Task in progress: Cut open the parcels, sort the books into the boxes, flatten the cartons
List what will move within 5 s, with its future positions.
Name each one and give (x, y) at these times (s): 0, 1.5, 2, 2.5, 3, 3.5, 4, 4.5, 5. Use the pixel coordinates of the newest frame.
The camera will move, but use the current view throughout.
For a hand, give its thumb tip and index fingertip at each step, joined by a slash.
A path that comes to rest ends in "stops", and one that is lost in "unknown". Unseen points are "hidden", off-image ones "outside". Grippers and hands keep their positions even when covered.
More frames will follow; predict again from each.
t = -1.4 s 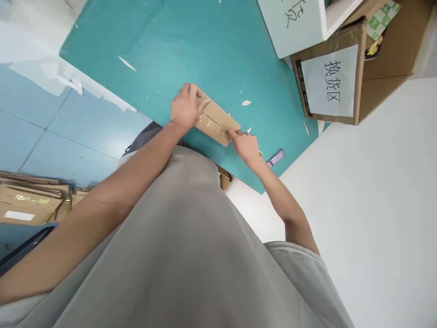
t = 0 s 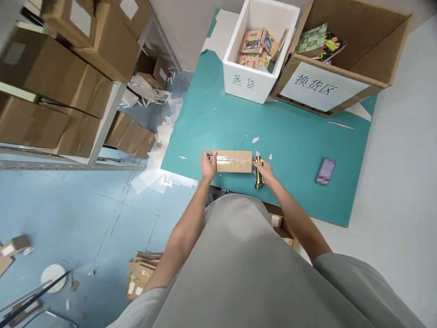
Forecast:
small brown cardboard parcel: (233, 161) (229, 158) (246, 163) stops
yellow and black utility knife: (259, 170) (256, 169) (269, 164) (247, 180) (241, 179) (240, 180) (241, 180) (241, 181) (245, 185)
left hand: (214, 153)/(211, 156) (208, 160)/(207, 163) (227, 164)/(231, 158) (233, 165)/(232, 163) stops
right hand: (251, 162)/(254, 163) (250, 159)/(250, 156) (264, 163)/(265, 156) (244, 180)/(242, 172) (241, 181)/(237, 170) (240, 183)/(237, 172) (241, 181)/(238, 171) (241, 182)/(238, 172) (245, 186)/(243, 177)

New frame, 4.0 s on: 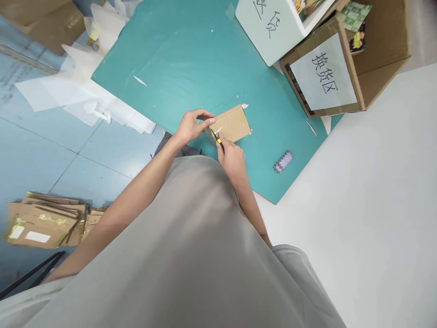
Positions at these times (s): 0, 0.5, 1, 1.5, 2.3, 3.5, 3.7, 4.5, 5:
small brown cardboard parcel: (229, 126) (229, 126) (230, 126) (229, 126) (222, 140) (212, 137) (203, 136) (232, 143) (231, 142)
yellow and black utility knife: (220, 143) (219, 144) (221, 150) (255, 134) (240, 157) (239, 155) (227, 152) (261, 156) (227, 143)
left hand: (218, 121)/(214, 119) (218, 121)/(214, 120) (216, 122)/(214, 120) (215, 120)/(214, 120) (226, 129)/(220, 120) (214, 125)/(208, 115) (190, 117)/(184, 105) (218, 132)/(219, 122) (216, 139)/(219, 129)
right hand: (220, 144)/(218, 132) (219, 145)/(218, 132) (222, 151)/(221, 140) (254, 125)/(254, 121) (240, 150)/(242, 140) (240, 147)/(237, 147) (226, 137)/(224, 142) (261, 148)/(260, 146) (224, 144)/(220, 138)

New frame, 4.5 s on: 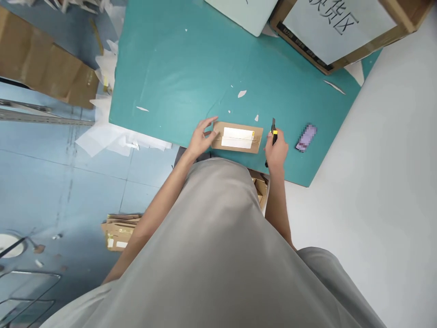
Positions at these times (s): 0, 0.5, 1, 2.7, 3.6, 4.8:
small brown cardboard parcel: (237, 138) (236, 137) (235, 135) (223, 133) (233, 129) (231, 127)
yellow and black utility knife: (272, 141) (231, 139) (225, 140) (287, 148) (260, 134) (223, 153)
left hand: (219, 131)/(218, 120) (220, 138)/(220, 127) (219, 138)/(220, 126) (204, 135)/(202, 122) (216, 128)/(215, 120) (216, 129)/(214, 124)
right hand: (269, 133)/(269, 130) (228, 141)/(224, 136) (224, 140)/(219, 135) (271, 137)/(270, 141) (252, 123)/(252, 126) (225, 151)/(221, 138)

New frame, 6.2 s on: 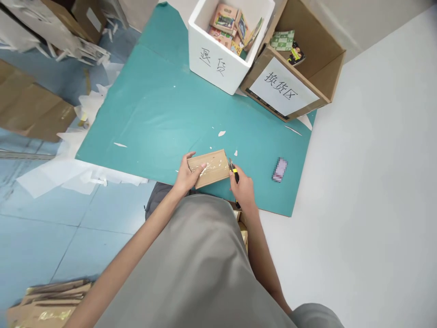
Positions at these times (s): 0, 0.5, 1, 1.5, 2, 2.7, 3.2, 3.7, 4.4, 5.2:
small brown cardboard parcel: (209, 169) (211, 167) (213, 167) (198, 169) (182, 159) (158, 148) (142, 149) (133, 153) (125, 148) (88, 169)
left hand: (205, 165)/(195, 154) (204, 164)/(194, 154) (205, 164)/(197, 156) (190, 165)/(183, 152) (157, 151)/(157, 154) (155, 139)/(156, 148) (155, 142)/(143, 153) (153, 158)/(161, 142) (136, 151)/(152, 126) (151, 165)/(167, 152)
right hand: (232, 173)/(231, 165) (231, 173)/(232, 163) (233, 178)/(235, 168) (243, 173)/(248, 168) (215, 165)/(211, 166) (202, 164)/(207, 162) (193, 166)/(199, 166) (184, 169)/(197, 165) (190, 175)/(204, 158) (169, 167)/(169, 169)

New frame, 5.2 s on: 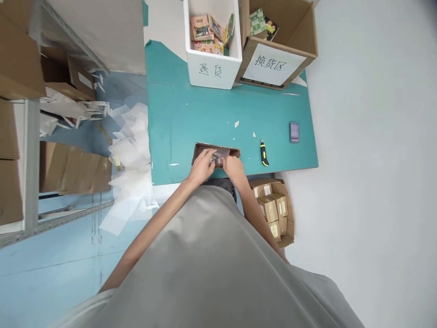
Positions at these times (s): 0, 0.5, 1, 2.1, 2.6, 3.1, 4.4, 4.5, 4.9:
white foam wrapping sheet: (221, 157) (217, 153) (69, 121) hidden hidden hidden hidden hidden hidden
small pink picture book: (211, 158) (211, 158) (211, 158) hidden hidden (220, 89) hidden outside outside
left hand: (214, 162)/(218, 149) (203, 153)/(207, 150) (86, 136)/(47, 128) unknown
right hand: (222, 159)/(220, 162) (227, 155)/(221, 147) (225, 169)/(219, 158) unknown

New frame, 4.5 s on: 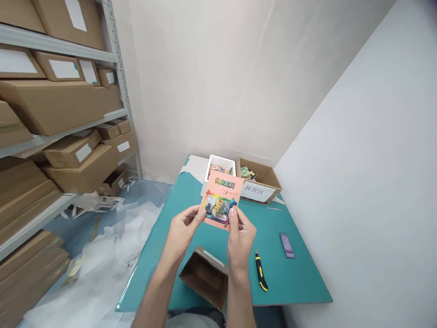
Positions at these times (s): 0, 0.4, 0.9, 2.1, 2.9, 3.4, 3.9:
small pink picture book: (221, 200) (223, 196) (228, 202) (223, 204) (217, 212) (216, 199) (220, 203)
left hand: (207, 209)/(208, 205) (216, 219)/(216, 218) (211, 213)/(211, 211) (206, 215)/(207, 211) (200, 209)/(203, 206) (199, 207)/(199, 202) (206, 199)/(208, 201)
right hand: (233, 209)/(223, 211) (213, 220)/(224, 204) (238, 215)/(234, 207) (229, 210)/(224, 208) (230, 211)/(225, 206) (229, 208)/(228, 201) (239, 200)/(228, 205)

